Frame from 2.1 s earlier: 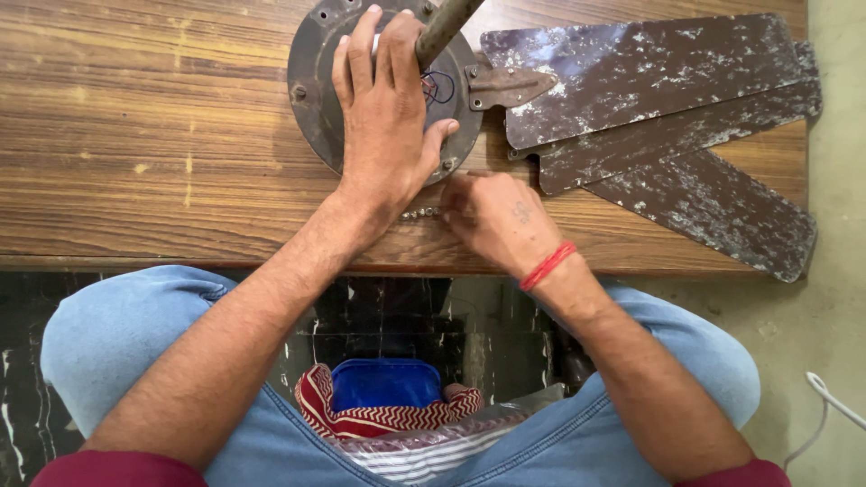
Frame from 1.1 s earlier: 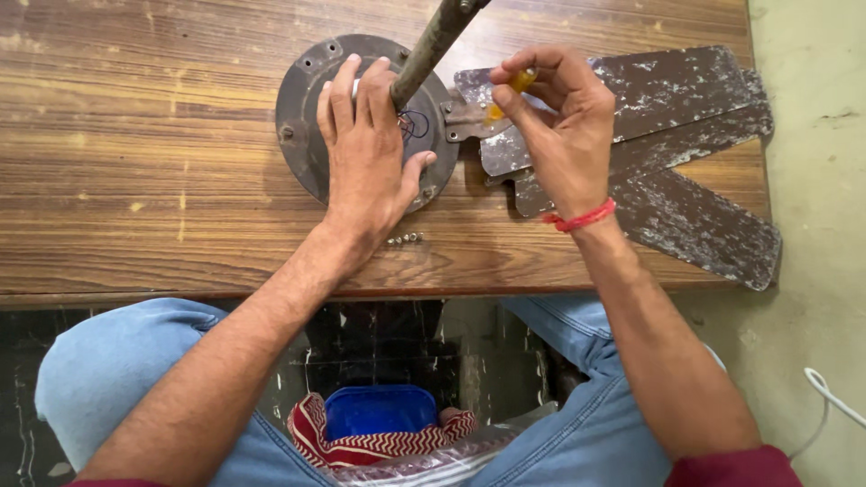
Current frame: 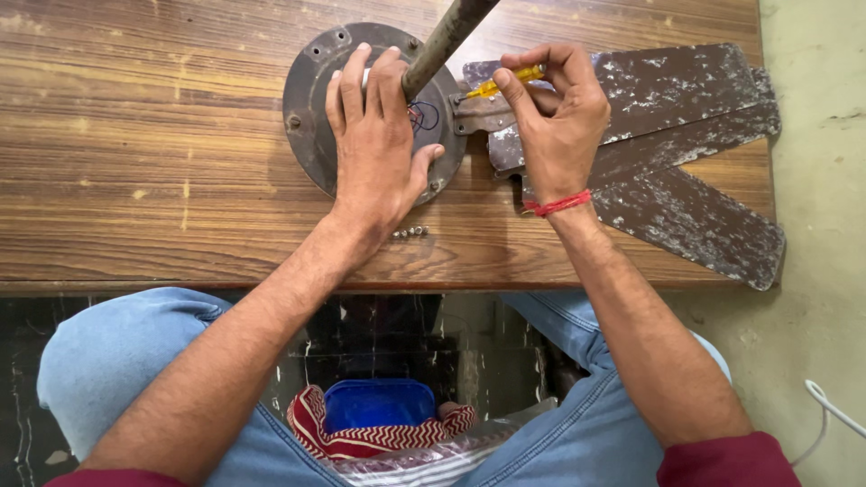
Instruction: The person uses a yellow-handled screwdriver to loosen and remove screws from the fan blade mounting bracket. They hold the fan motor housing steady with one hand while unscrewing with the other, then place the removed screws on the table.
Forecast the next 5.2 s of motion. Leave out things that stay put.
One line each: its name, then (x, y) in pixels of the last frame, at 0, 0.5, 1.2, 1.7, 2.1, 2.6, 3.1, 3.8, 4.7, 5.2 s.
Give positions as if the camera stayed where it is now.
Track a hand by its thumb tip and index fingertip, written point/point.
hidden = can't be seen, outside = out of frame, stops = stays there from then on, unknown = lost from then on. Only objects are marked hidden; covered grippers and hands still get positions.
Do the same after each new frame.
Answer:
yellow-handled screwdriver: (495, 84) (492, 83) (491, 85) (486, 82) (476, 88) (482, 84) (486, 82) (485, 83) (489, 80) (491, 79)
right hand: (501, 72)/(522, 61) (500, 75)/(515, 35) (501, 74)/(514, 40) (491, 73)/(499, 39) (486, 79)/(483, 53) (489, 75)/(482, 49) (491, 75)/(497, 33) (499, 69)/(506, 54) (512, 69)/(513, 52) (510, 68)/(520, 47)

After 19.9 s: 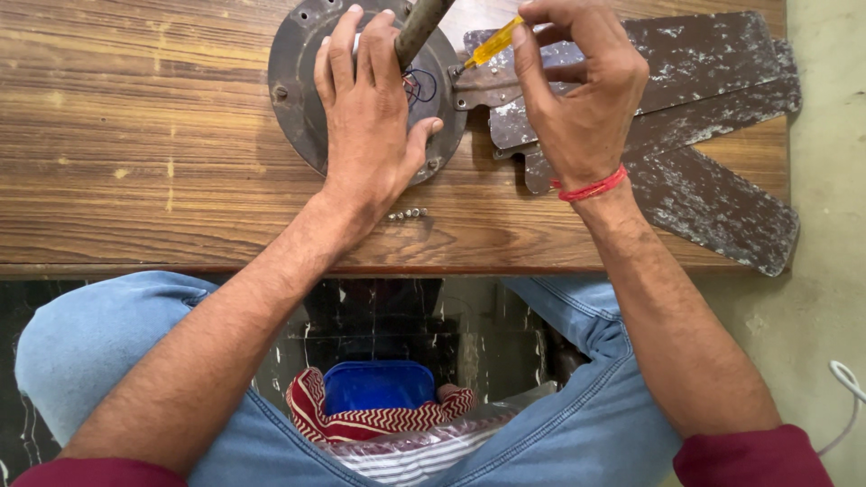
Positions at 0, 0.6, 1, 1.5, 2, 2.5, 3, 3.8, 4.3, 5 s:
yellow-handled screwdriver: (492, 46) (492, 46) (489, 47) (492, 45) (492, 45) (493, 46) (488, 49) (491, 45) (488, 32) (490, 28)
small metal screw: (456, 72) (455, 71) (455, 71) (454, 72) (453, 71) (454, 72) (454, 72) (454, 71) (456, 53) (458, 49)
left hand: (438, 119)/(395, 32) (438, 120)/(396, 31) (436, 120)/(394, 32) (437, 120)/(393, 32) (436, 121)/(393, 32) (437, 120)/(391, 30) (437, 120)/(392, 30) (435, 119)/(393, 31) (429, 116)/(390, 13) (427, 117)/(385, 13)
right hand: (523, 29)/(523, 12) (519, 30)/(520, 11) (514, 30)/(519, 14) (521, 34)/(522, 19) (527, 32)/(522, 13) (526, 29)/(523, 11) (516, 28)/(518, 15) (522, 29)/(518, 10) (512, 21)/outside (511, 19)/outside

